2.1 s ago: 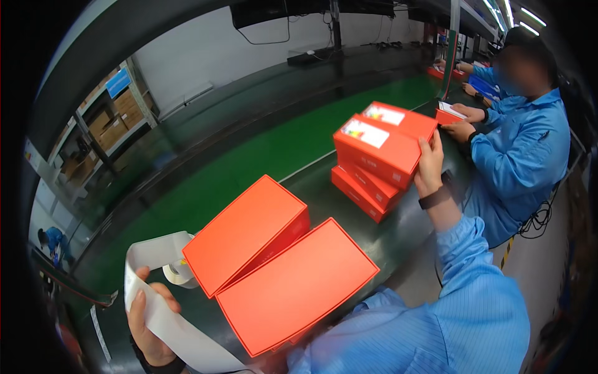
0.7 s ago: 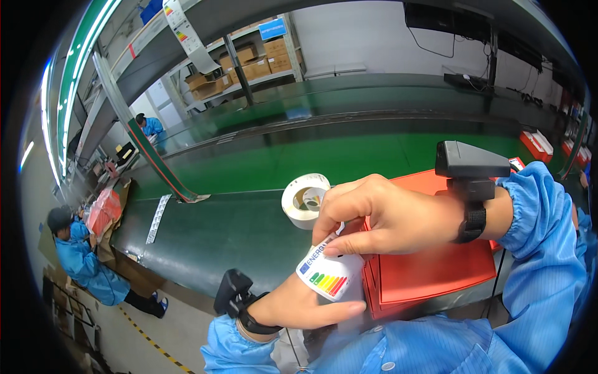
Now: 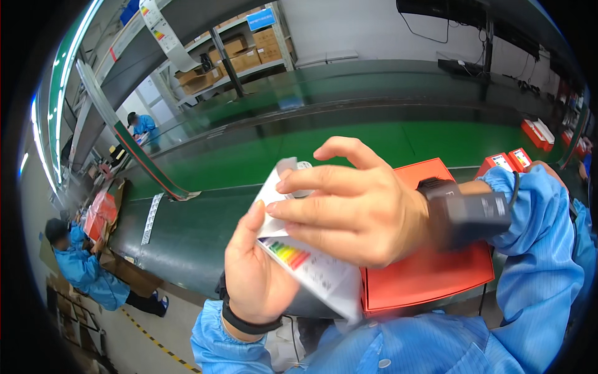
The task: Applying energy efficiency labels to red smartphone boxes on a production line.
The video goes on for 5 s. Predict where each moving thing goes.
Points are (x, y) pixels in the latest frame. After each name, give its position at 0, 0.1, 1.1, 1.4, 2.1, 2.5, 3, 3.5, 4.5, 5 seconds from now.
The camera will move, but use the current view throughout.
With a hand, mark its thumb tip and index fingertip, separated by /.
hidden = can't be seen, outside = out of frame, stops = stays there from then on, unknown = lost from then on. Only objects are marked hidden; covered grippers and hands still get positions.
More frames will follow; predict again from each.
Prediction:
white label backing strip: (304, 262) (307, 258) (291, 229) (296, 230) (314, 230) (316, 225) (312, 226) (285, 240) (287, 260) (250, 233)
energy efficiency label: (294, 243) (273, 221) (378, 194) (375, 194) (374, 196) (382, 195) stops
energy efficiency label: hidden hidden (286, 226) (292, 227) (300, 214) (308, 219) (308, 219) (290, 241) (294, 268) (425, 224)
left hand: (259, 206)/(296, 185) (241, 193)/(274, 169) (312, 246)/(325, 228) (315, 252)/(330, 229) (300, 254)/(322, 213) (321, 225)/(332, 207) (328, 234)/(335, 213) (313, 254)/(318, 239) (244, 222)/(282, 201) (236, 218)/(239, 185)
right hand: (309, 235)/(295, 224) (311, 232)/(298, 218) (366, 186)/(333, 155) (365, 188)/(333, 159) (362, 191)/(322, 158) (360, 200)/(335, 177) (358, 161)/(353, 146) (289, 233)/(270, 206) (303, 249)/(281, 240) (412, 201)/(375, 165)

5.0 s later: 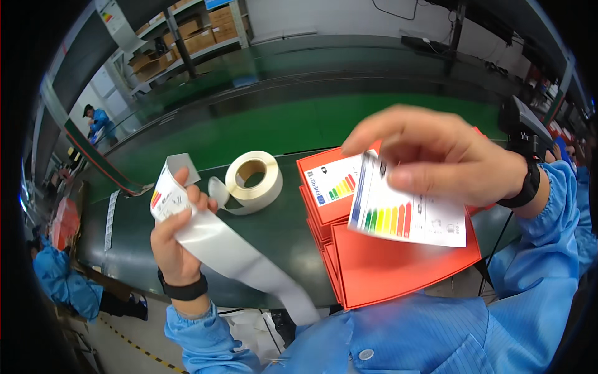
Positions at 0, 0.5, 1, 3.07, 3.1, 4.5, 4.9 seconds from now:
white label backing strip: (201, 229) (264, 285) (272, 288) (302, 259) (304, 257) (240, 224) (267, 225)
red smartphone box: (350, 180) (350, 180) (350, 180) (399, 159) (404, 159) (480, 150) (480, 150)
red smartphone box: (404, 262) (404, 262) (404, 262) (399, 231) (401, 230) (506, 169) (514, 153)
energy efficiency label: (336, 180) (336, 180) (336, 180) (361, 167) (364, 166) (483, 143) (483, 143)
energy efficiency label: (408, 210) (388, 261) (388, 261) (372, 239) (373, 239) (502, 156) (513, 151)
left hand: (183, 213)/(184, 173) (314, 308)/(330, 308) (318, 301)/(327, 311) (368, 311)/(339, 243) (368, 313)/(341, 244) (234, 223)/(237, 203) (293, 229)/(284, 188)
right hand: (391, 183)/(341, 139) (372, 238)/(312, 197) (373, 236)/(316, 196) (444, 169)/(420, 172) (445, 168)/(422, 171) (516, 184)/(512, 190) (520, 102)/(502, 88)

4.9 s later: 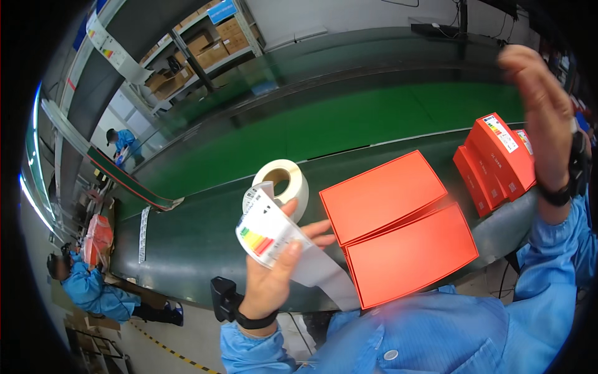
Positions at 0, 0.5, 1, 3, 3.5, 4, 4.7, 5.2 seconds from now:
white label backing strip: (276, 238) (278, 260) (256, 233) (288, 247) (295, 249) (292, 240) (296, 239) (292, 245)
energy efficiency label: (266, 232) (313, 276) (287, 252) (370, 209) (371, 197) stops
energy efficiency label: hidden hidden hidden (296, 259) (301, 258) (297, 244) (318, 265) (315, 272)
left hand: (298, 242)/(292, 201) (327, 281)/(323, 233) (255, 226)/(287, 199) (326, 262)/(337, 258) (323, 263)/(338, 254) (326, 252)/(331, 228) (285, 240)/(320, 217) (290, 247)/(313, 218)
right hand: (528, 87)/(507, 73) (311, 277)/(292, 263) (322, 252)/(309, 238) (350, 195)/(301, 173) (347, 196)/(321, 178) (339, 213)/(321, 177) (329, 257)/(311, 241) (325, 255)/(308, 230)

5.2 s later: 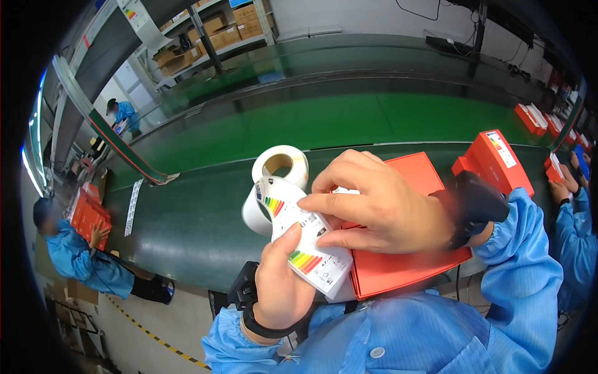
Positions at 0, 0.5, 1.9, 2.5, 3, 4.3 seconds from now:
white label backing strip: (294, 224) (296, 220) (281, 229) (295, 234) (317, 236) (363, 202)
red smartphone box: (406, 176) (406, 176) (406, 176) (406, 176) (406, 176) (466, 126)
red smartphone box: (409, 265) (409, 265) (409, 265) (409, 265) (409, 265) (463, 204)
energy efficiency label: (346, 193) (346, 193) (346, 193) (346, 193) (346, 193) (450, 123)
energy efficiency label: (316, 254) (319, 251) (397, 256) (397, 256) (380, 263) (449, 203)
left hand: (293, 225)/(317, 200) (289, 217)/(317, 196) (295, 243)/(312, 252) (317, 258)/(328, 270) (349, 275)/(363, 257) (365, 178)/(387, 165)
right hand: (328, 238)/(314, 209) (336, 237)/(322, 225) (383, 240)/(336, 208) (378, 241)/(335, 206) (382, 246)/(337, 220) (523, 148)/(509, 141)

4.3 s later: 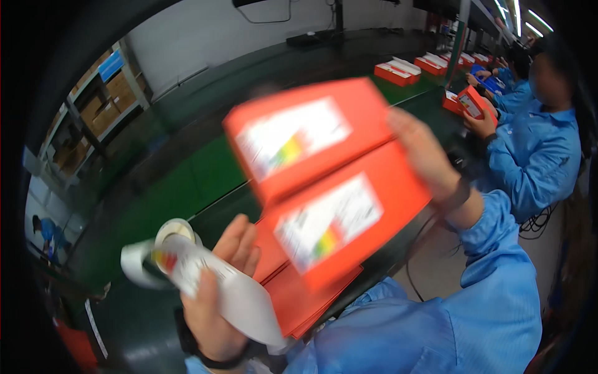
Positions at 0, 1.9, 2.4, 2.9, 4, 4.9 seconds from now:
white label backing strip: (215, 285) hidden (222, 365) (178, 344) (179, 356) (121, 310)
red smartphone box: (308, 134) (321, 195) stops
energy efficiency label: (292, 137) hidden hidden (371, 119) stops

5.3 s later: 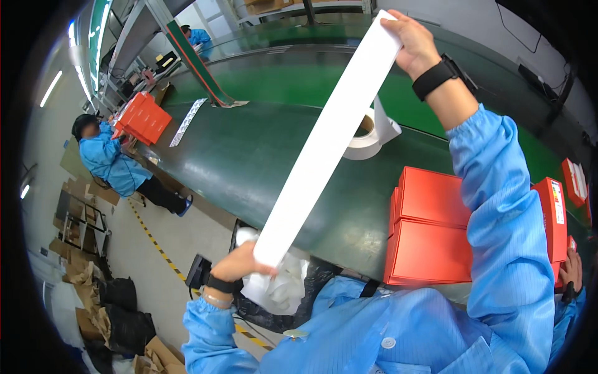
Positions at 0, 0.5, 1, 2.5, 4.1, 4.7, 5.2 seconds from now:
white label backing strip: (325, 145) (273, 185) (264, 202) (297, 150) (324, 181) (348, 199) (347, 200)
energy efficiency label: hidden hidden hidden (307, 196) (437, 193) (428, 197) (428, 196)
left hand: (276, 272)/(276, 252) (211, 255)/(222, 237) (272, 212)/(273, 209) (282, 170)/(308, 173) (346, 200)/(355, 178) (386, 222)/(394, 222) (386, 223)/(396, 222)
right hand: (383, 19)/(383, 13) (356, 85)/(354, 77) (301, 206)/(258, 170) (307, 155)/(321, 148) (432, 179)/(412, 143) (424, 185)/(406, 143) (425, 183)/(404, 148)

